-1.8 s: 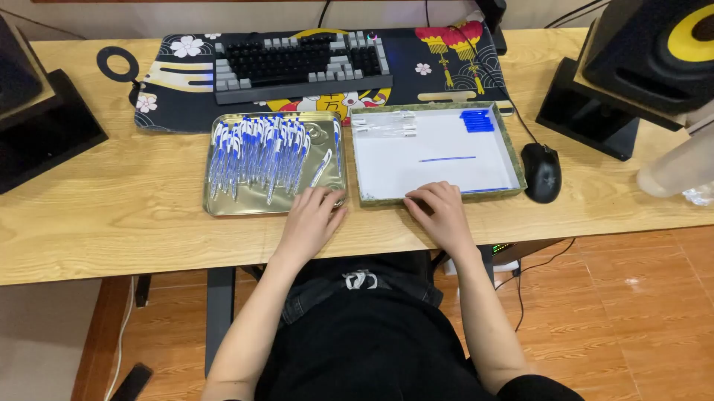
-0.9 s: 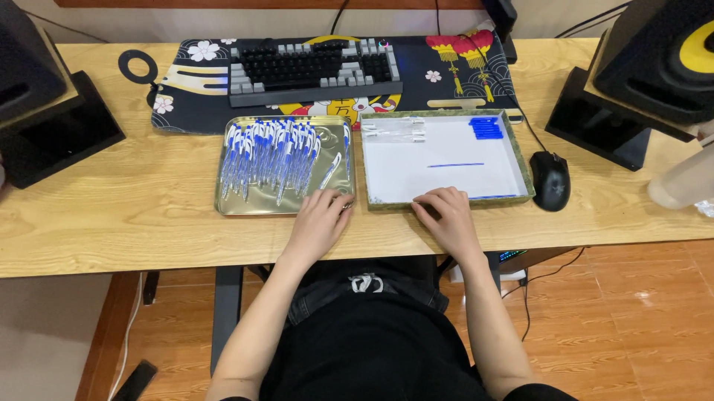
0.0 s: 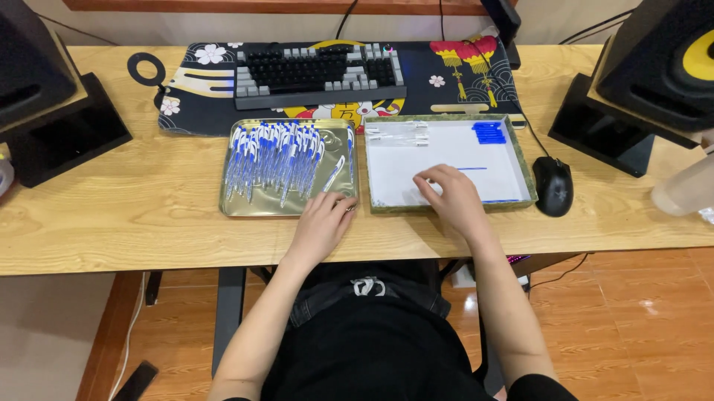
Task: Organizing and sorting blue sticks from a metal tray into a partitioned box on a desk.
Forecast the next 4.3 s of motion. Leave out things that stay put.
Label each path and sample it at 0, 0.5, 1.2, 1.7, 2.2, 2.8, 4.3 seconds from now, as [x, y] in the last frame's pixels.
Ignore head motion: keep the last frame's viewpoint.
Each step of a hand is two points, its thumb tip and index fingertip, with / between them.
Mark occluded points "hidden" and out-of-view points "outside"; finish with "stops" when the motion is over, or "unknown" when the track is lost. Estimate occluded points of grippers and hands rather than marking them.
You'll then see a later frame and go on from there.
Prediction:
thin blue pen refill: [463, 168] [463, 168] [455, 170] [450, 170] [451, 171] [440, 146] [402, 215]
clear pen barrel with white clip: [334, 175] [334, 175] [334, 175] hidden hidden [359, 198] [383, 205]
left hand: [352, 214]/[356, 203] [352, 213]/[355, 202] [353, 210]/[352, 201] [342, 182]/[338, 170] [329, 175]/[327, 173] [366, 188]/[368, 173] [378, 190]/[375, 182]
right hand: [417, 181]/[416, 180] [405, 160]/[404, 151] [410, 143]/[409, 139] [473, 182]/[470, 172] [469, 180]/[470, 178] [445, 160]/[440, 151] [392, 207]/[386, 206]

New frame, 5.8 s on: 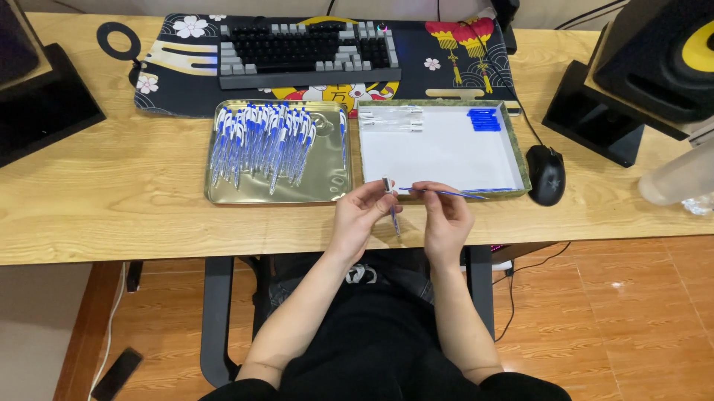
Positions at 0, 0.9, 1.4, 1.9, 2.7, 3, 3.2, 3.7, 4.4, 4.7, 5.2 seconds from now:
thin blue pen refill: [440, 192] [470, 202] [420, 212] [440, 172] [485, 72] [411, 123] [408, 121] [406, 140] [390, 126] [406, 110] [411, 122]
clear pen barrel with white clip: [393, 205] [394, 208] [380, 191] [407, 158] [438, 62] [420, 112] [412, 136] [402, 148] [389, 128] stops
left hand: [395, 196]/[394, 181] [397, 198]/[397, 183] [367, 180]/[353, 157] [384, 183]/[385, 173] [368, 188]/[371, 178] [362, 191]/[367, 179] [364, 190]/[367, 179] [364, 191]/[369, 179] [369, 194]/[374, 183] stops
right hand: [428, 191]/[425, 187] [454, 191]/[430, 184] [390, 216]/[385, 196] [402, 169]/[397, 160] [434, 74]/[432, 64] [406, 135]/[406, 129] [403, 129]/[394, 105] [410, 151]/[409, 143] [391, 132]/[392, 126] [393, 124]/[376, 121] [383, 141]/[373, 135]

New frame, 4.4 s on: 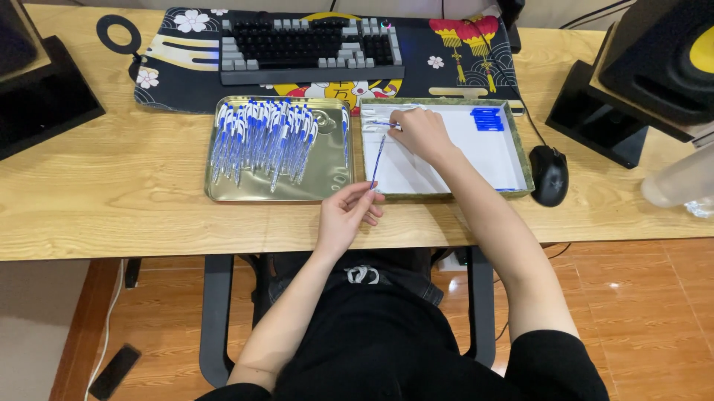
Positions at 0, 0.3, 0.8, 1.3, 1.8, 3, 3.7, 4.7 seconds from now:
thin blue pen refill: [392, 125] [409, 110] [414, 122] [476, 78] [470, 134] [383, 158] [374, 165] [490, 171]
thin blue pen refill: [377, 163] [372, 163] [375, 167] [382, 165] [383, 165] [381, 165] [374, 177] [488, 189]
right hand: [393, 131]/[394, 125] [395, 123]/[379, 120] [385, 141]/[375, 134] [456, 90]/[449, 90] [473, 158]/[469, 153] [377, 186]/[380, 180] [374, 173]/[363, 167] [476, 187]/[484, 186]

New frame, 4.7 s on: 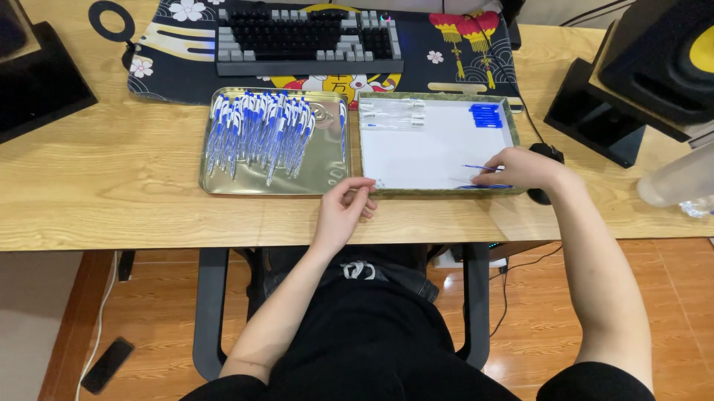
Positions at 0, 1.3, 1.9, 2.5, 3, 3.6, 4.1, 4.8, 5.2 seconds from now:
thin blue pen refill: [486, 168] [488, 162] [463, 187] [435, 195] [417, 214] [425, 203] [401, 218] [409, 219] [404, 215]
clear pen barrel with white clip: hidden hidden hidden [279, 128] [403, 206] [381, 198] [368, 194] [366, 205] [366, 204]
blue pen plunger: hidden hidden hidden hidden [433, 195] [393, 179] [369, 173] [355, 176] [347, 177]
left hand: [366, 189]/[374, 183] [307, 158]/[298, 156] [304, 155]/[287, 141] [296, 145]/[287, 140] [388, 216]/[393, 207] [380, 210]/[378, 198] [363, 197]/[368, 188] [362, 198]/[363, 185] [363, 198]/[361, 185]
right hand: [472, 184]/[480, 183] [469, 160]/[460, 156] [447, 186]/[435, 183] [423, 194]/[412, 192] [400, 210]/[392, 200] [416, 196]/[397, 183] [384, 213]/[372, 206] [389, 209]/[376, 205] [387, 204]/[374, 199]

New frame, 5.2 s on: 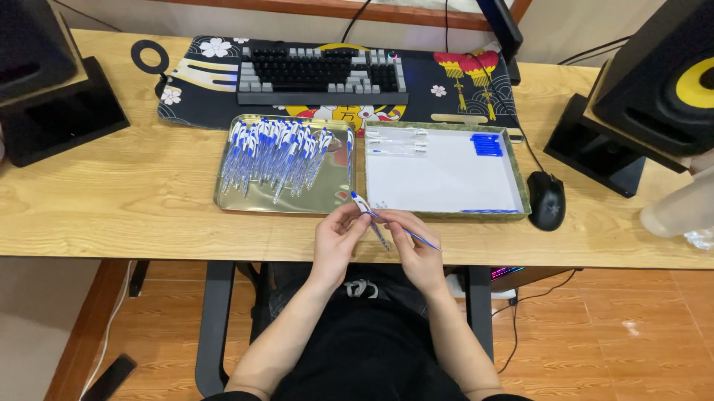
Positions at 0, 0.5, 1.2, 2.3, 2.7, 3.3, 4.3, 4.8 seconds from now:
thin blue pen refill: [406, 231] [412, 232] [430, 221] [446, 218] [513, 167] [481, 136] [478, 138] [476, 139]
clear pen barrel with white clip: [370, 221] [374, 230] [364, 214] [386, 235] [379, 242] stops
blue pen plunger: [354, 195] [368, 217] [369, 197] [412, 218] [469, 161] [483, 148] [487, 149] hidden
left hand: [369, 215]/[367, 203] [385, 238]/[378, 219] [368, 221]/[363, 207] [391, 240]/[393, 231] [382, 234]/[394, 238] stops
right hand: [390, 220]/[378, 215] [394, 223]/[380, 223] [430, 211]/[403, 229] [419, 215]/[413, 210] [483, 152]/[482, 145] [481, 140]/[480, 134] [482, 146]/[484, 141] [464, 150]/[467, 131]

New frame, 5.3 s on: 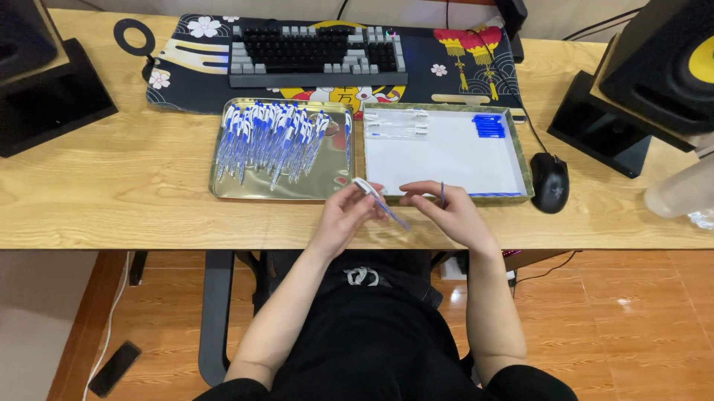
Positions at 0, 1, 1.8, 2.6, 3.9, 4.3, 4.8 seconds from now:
thin blue pen refill: [443, 195] [450, 189] [506, 115] [424, 117] [400, 118] [414, 123] [437, 107]
clear pen barrel with white clip: [380, 203] [417, 178] [467, 77] [401, 131] [393, 133] [376, 135] [376, 135]
thin blue pen refill: hidden hidden [385, 178] [369, 177] [375, 180] [369, 172] [365, 169]
right hand: [411, 200]/[399, 187] [407, 186]/[407, 175] [452, 89]/[447, 77] [420, 133]/[416, 122] [400, 130]/[402, 118] [378, 136]/[364, 133] [394, 131]/[388, 124]

